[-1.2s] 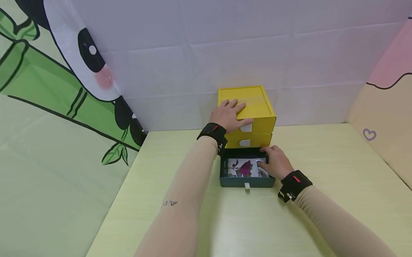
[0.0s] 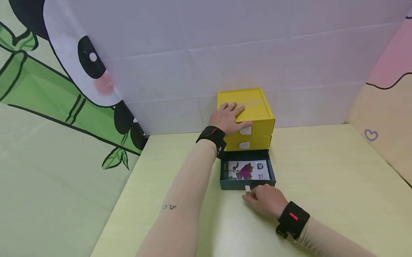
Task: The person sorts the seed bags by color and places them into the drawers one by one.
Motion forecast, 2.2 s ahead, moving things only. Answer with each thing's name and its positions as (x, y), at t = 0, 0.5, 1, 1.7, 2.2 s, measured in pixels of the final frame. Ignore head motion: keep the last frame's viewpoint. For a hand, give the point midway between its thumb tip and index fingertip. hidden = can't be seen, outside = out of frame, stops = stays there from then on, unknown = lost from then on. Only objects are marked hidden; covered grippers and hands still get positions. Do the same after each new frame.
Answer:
dark teal drawer: (247, 176) (244, 181) (243, 178) (245, 164) hidden
right hand: (240, 200) (236, 198) (237, 190) (239, 174) unknown

